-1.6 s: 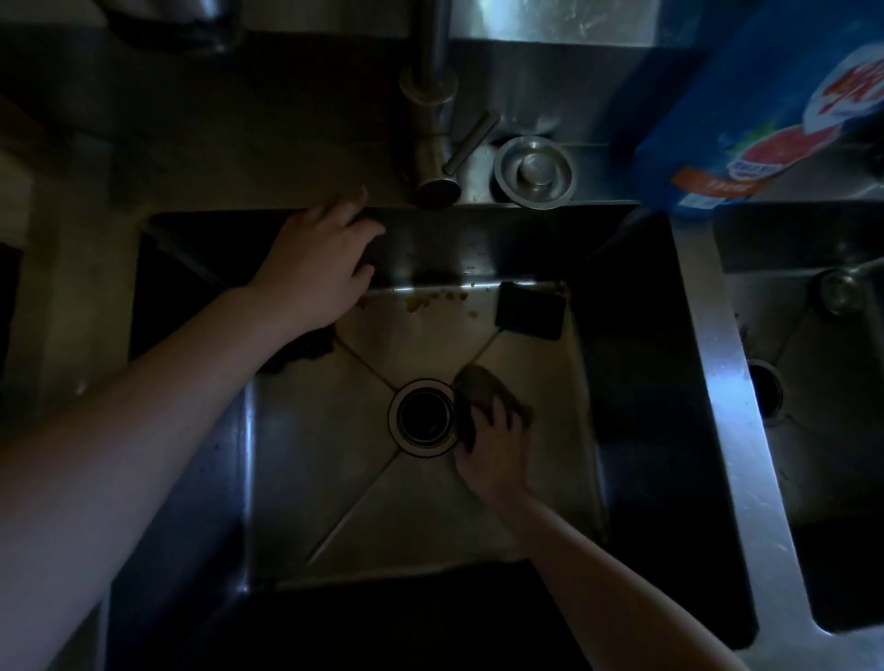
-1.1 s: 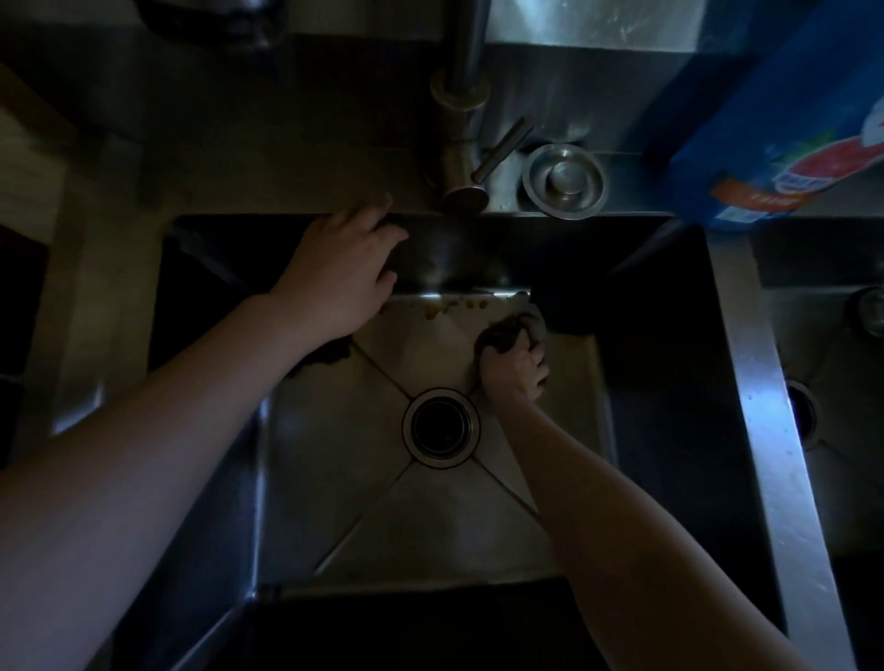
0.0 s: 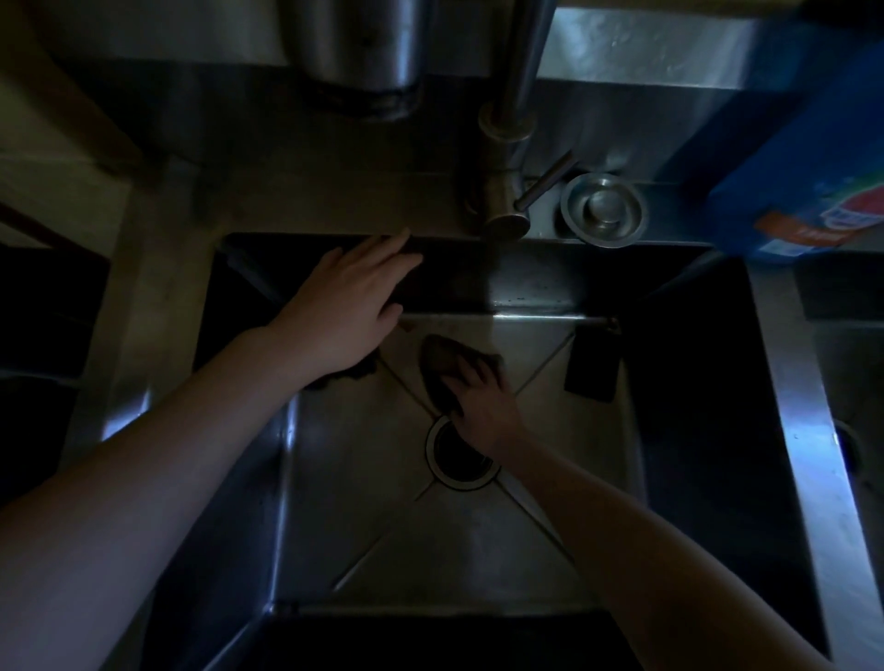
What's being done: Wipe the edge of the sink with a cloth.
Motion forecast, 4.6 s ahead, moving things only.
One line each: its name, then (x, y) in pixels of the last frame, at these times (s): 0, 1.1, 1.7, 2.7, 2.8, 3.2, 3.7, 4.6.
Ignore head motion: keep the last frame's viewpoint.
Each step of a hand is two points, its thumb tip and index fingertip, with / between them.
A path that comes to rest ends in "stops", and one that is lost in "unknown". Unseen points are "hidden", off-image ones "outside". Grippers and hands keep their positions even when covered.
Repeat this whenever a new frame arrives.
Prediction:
dark grey cloth: (453, 368) (429, 384) (420, 385) (389, 454) (388, 483) (377, 539) (378, 555) (504, 544)
left hand: (406, 301)/(424, 244) (263, 338)/(259, 264) (263, 356)/(257, 282) (231, 435)/(230, 367) (228, 438)/(226, 371) (229, 449)/(230, 378) (242, 483)/(235, 411) (339, 598)/(336, 516)
right hand: (454, 410)/(444, 370) (444, 399)/(430, 365) (436, 410)/(406, 380) (386, 488)/(380, 472) (380, 531)/(379, 514) (377, 580)/(354, 544) (412, 589)/(371, 586) (534, 562)/(527, 571)

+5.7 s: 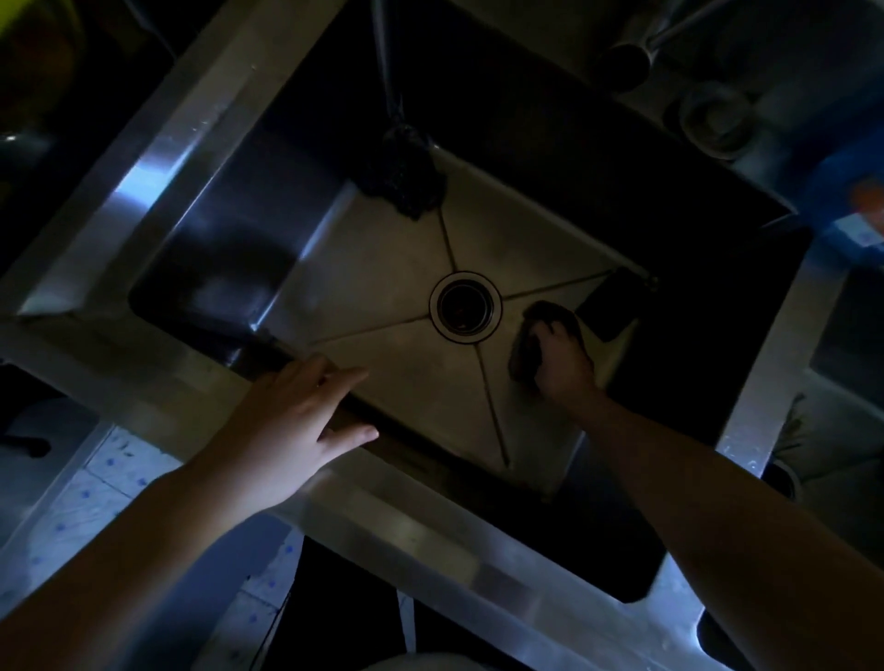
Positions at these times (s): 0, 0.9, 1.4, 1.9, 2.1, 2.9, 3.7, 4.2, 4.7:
dark grey cloth: (543, 340) (523, 276) (518, 237) (473, 241) (490, 219) (343, 294) (455, 392) (443, 399) (544, 373)
left hand: (379, 426)/(362, 382) (299, 327)/(299, 264) (272, 271)/(263, 206) (261, 261)/(255, 211) (258, 260)/(254, 215) (253, 257)/(255, 210) (257, 260)/(256, 210) (276, 333)/(288, 277) (312, 373)/(318, 322)
right hand: (545, 371)/(535, 327) (519, 307)/(510, 264) (512, 260)/(512, 228) (481, 267)/(460, 244) (489, 226)/(488, 209) (327, 323)/(321, 300) (464, 414)/(446, 389) (458, 426)/(431, 399) (546, 402)/(541, 364)

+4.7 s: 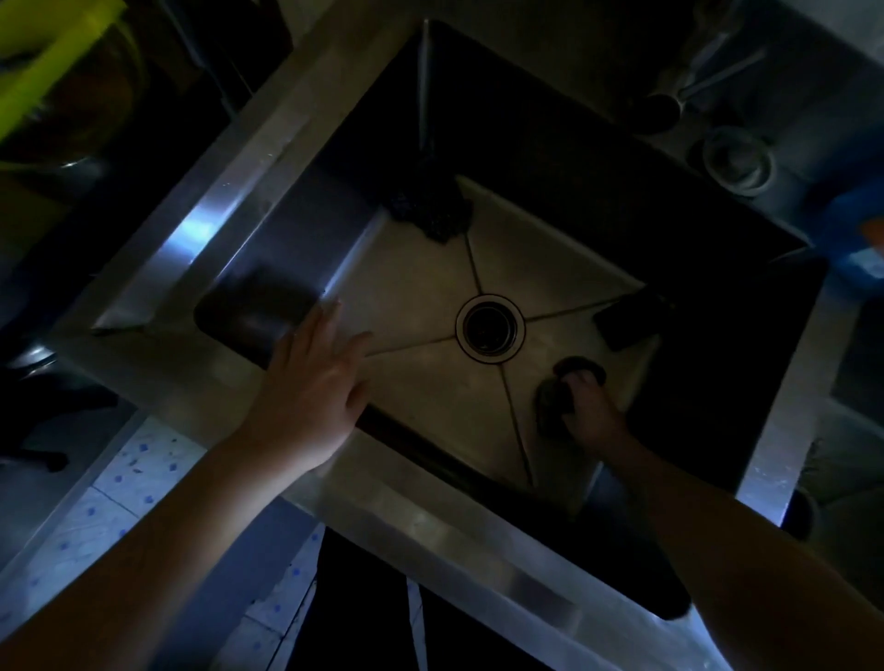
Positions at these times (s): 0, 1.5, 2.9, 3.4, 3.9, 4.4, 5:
dark grey cloth: (566, 393) (548, 490) (292, 342) (361, 248) (297, 328) (357, 240) (333, 327)
left hand: (358, 388)/(365, 340) (385, 419)/(380, 378) (222, 221)/(237, 172) (224, 196)/(245, 164) (235, 215)/(248, 167) (244, 176)/(258, 152) (241, 199)/(257, 162)
right hand: (569, 422)/(563, 384) (554, 480)/(552, 472) (293, 333)/(302, 340) (372, 240)/(379, 234) (289, 344)/(298, 343) (369, 243)/(372, 233) (313, 358)/(339, 357)

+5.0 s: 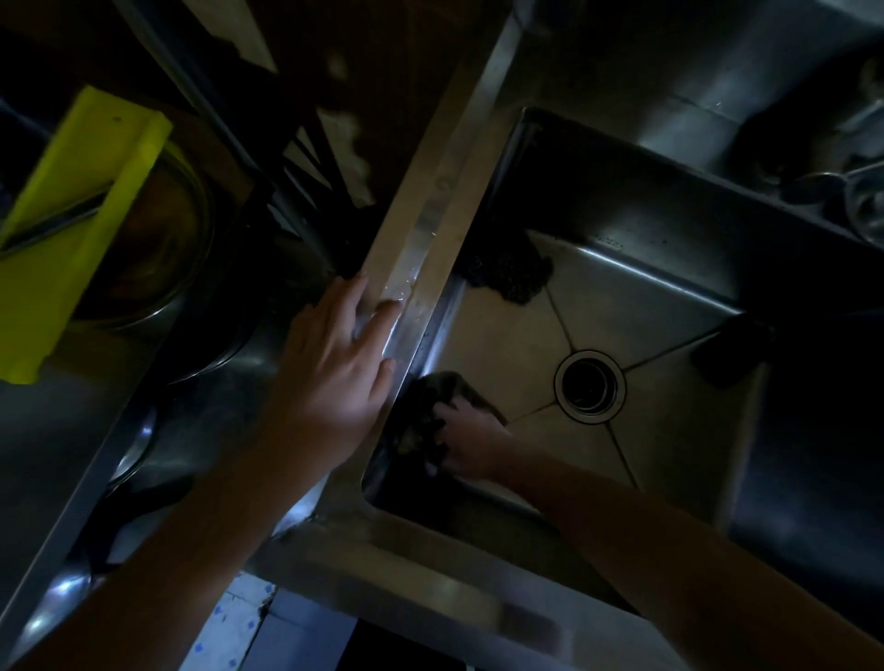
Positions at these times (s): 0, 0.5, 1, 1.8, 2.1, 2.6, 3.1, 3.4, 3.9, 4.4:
dark grey cloth: (439, 419) (435, 439) (478, 361) (488, 219) (475, 271) (398, 463) (441, 464) (405, 488) (411, 528) (552, 567)
left hand: (386, 357)/(388, 308) (372, 380)/(375, 325) (374, 378)/(378, 315) (357, 381)/(358, 322) (354, 386)/(352, 332) (318, 406)/(306, 350) (285, 472)/(281, 415) (279, 512)/(273, 456) (311, 558)/(304, 498) (420, 576)/(409, 511)
right hand: (433, 461)/(449, 447) (449, 461)/(436, 435) (489, 390)/(470, 343) (497, 233)/(486, 169) (481, 297)/(466, 225) (421, 522)/(371, 453) (475, 498)/(416, 448) (437, 524)/(368, 472) (445, 547)/(371, 533) (637, 627)/(552, 608)

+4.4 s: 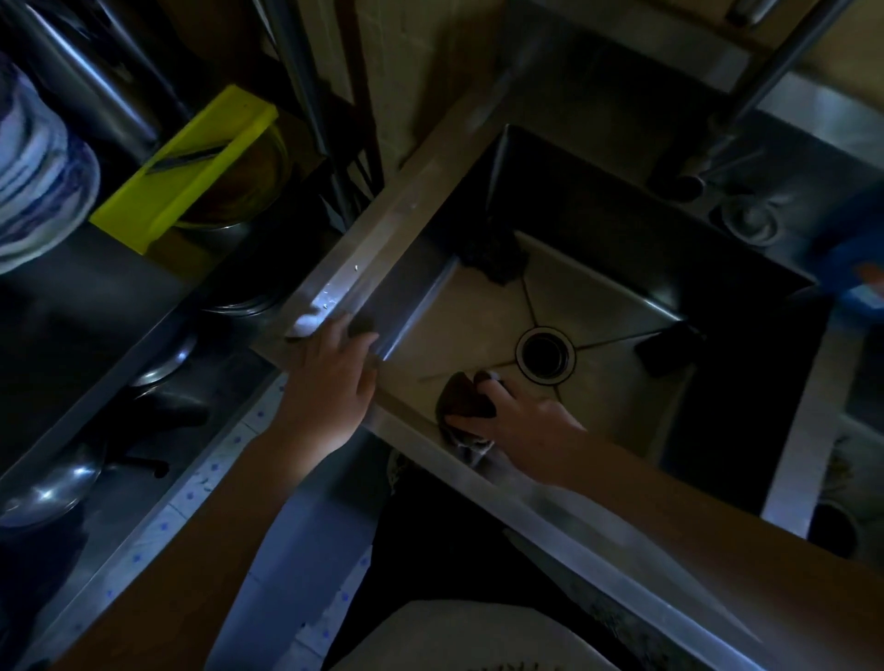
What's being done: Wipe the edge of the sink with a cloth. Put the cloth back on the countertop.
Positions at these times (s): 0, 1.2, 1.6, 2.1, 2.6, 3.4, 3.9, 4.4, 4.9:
dark grey cloth: (468, 411) (646, 521) (680, 492) (668, 429) (601, 414) (383, 235) outside outside outside
left hand: (372, 366)/(374, 330) (517, 443)/(524, 422) (533, 441)/(537, 421) (489, 437)/(491, 408) (395, 410)/(401, 376) (2, 253)/(11, 203) outside outside outside
right hand: (523, 465)/(462, 436) (704, 587)/(654, 544) (734, 537)/(685, 487) (708, 445)/(682, 400) (632, 425)/(610, 384) (360, 226)/(322, 196) outside outside outside

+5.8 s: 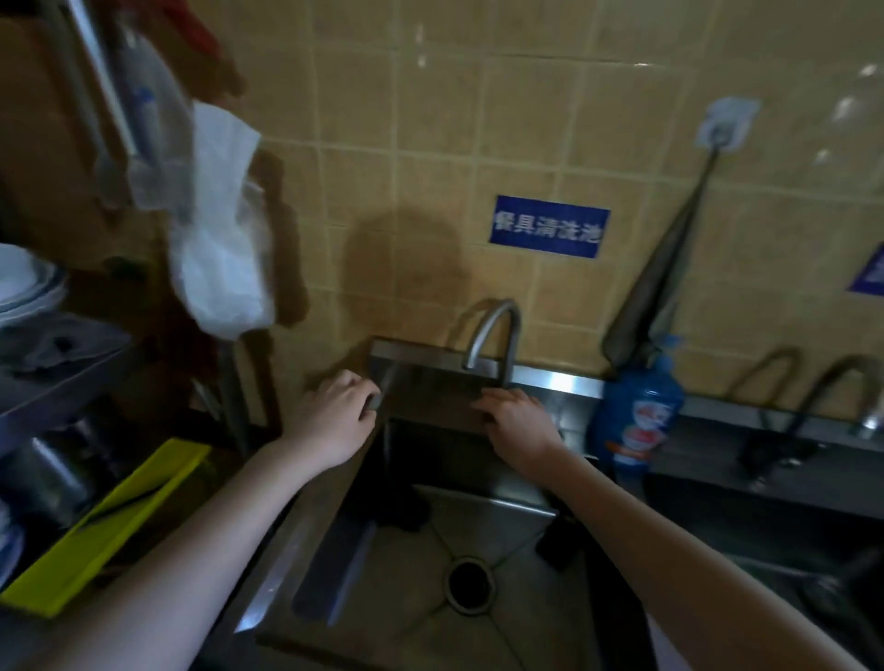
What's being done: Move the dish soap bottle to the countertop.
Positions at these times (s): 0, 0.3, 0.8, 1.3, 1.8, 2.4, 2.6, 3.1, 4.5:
blue dish soap pump bottle: (638, 418) (638, 418) (638, 418) (638, 418) (646, 410) (651, 408) (643, 391) (548, 339) outside
left hand: (380, 402)/(383, 386) (488, 406)/(489, 386) (595, 417)/(594, 399) (646, 415)/(626, 376) (652, 423)/(631, 381) (659, 416)/(635, 386) (651, 402)/(622, 370) (555, 345)/(516, 301) outside
right hand: (489, 418)/(468, 400) (601, 434)/(581, 412) (698, 452)/(686, 429) (659, 453)/(676, 420) (638, 453)/(651, 415) (643, 449)/(651, 419) (636, 435)/(644, 397) (549, 388)/(552, 336) outside

